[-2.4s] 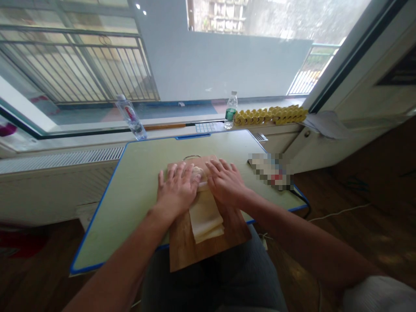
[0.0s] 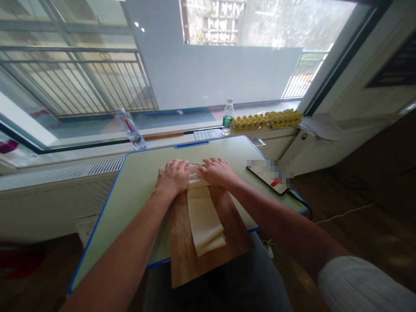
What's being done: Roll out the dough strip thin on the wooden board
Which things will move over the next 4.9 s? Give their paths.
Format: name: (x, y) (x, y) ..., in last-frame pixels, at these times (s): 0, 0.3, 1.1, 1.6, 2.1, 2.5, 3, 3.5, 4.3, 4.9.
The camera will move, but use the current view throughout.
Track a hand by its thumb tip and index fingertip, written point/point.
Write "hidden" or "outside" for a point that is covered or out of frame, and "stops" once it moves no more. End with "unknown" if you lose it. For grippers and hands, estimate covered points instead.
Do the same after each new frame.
wooden rolling pin: (196, 182) (197, 185) (195, 178) (197, 183) (197, 187) (194, 176) (195, 177) (197, 184) (194, 173) (194, 174)
left hand: (190, 165)/(187, 162) (191, 172)/(187, 166) (189, 164)/(186, 160) (191, 171)/(188, 165) (191, 179)/(190, 170) (189, 162)/(186, 158) (189, 166)/(188, 162) (190, 177)/(189, 171) (188, 157)/(186, 157) (187, 161)/(187, 162)
right hand: (201, 167)/(201, 163) (203, 171)/(204, 168) (197, 168)/(196, 166) (199, 170)/(201, 163) (201, 176)/(202, 167) (193, 160)/(200, 157) (196, 165)/(201, 161) (199, 176)/(203, 169) (193, 156)/(201, 155) (194, 160)/(201, 158)

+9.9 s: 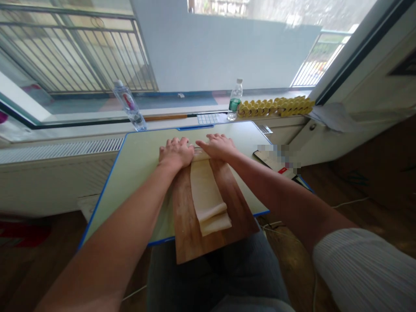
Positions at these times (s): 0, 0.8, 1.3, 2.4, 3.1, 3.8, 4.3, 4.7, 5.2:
left hand: (192, 145)/(188, 142) (192, 137)/(187, 138) (189, 135)/(185, 137) (190, 136)/(186, 139) (190, 138)/(187, 141) (190, 145)/(189, 146) (191, 155)/(189, 152) (192, 155)/(189, 151) (191, 142)/(189, 139)
right hand: (196, 141)/(206, 137) (194, 135)/(205, 134) (193, 133)/(204, 133) (194, 135)/(205, 135) (196, 137)/(206, 138) (200, 143)/(206, 142) (205, 155)/(207, 156) (204, 155)/(207, 154) (196, 138)/(203, 137)

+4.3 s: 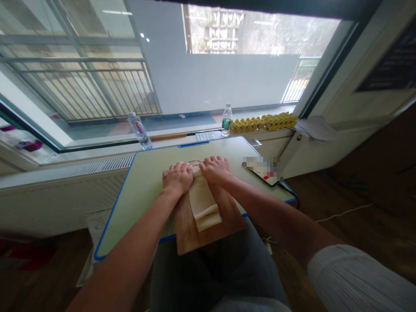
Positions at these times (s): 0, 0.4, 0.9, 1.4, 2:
left hand: (190, 167)/(189, 165) (190, 167)/(188, 164) (190, 157)/(188, 154) (190, 154)/(189, 153) (191, 166)/(190, 163)
right hand: (201, 166)/(203, 168) (200, 166)/(204, 166) (194, 153)/(200, 152) (193, 150)/(202, 150) (195, 165)/(198, 159)

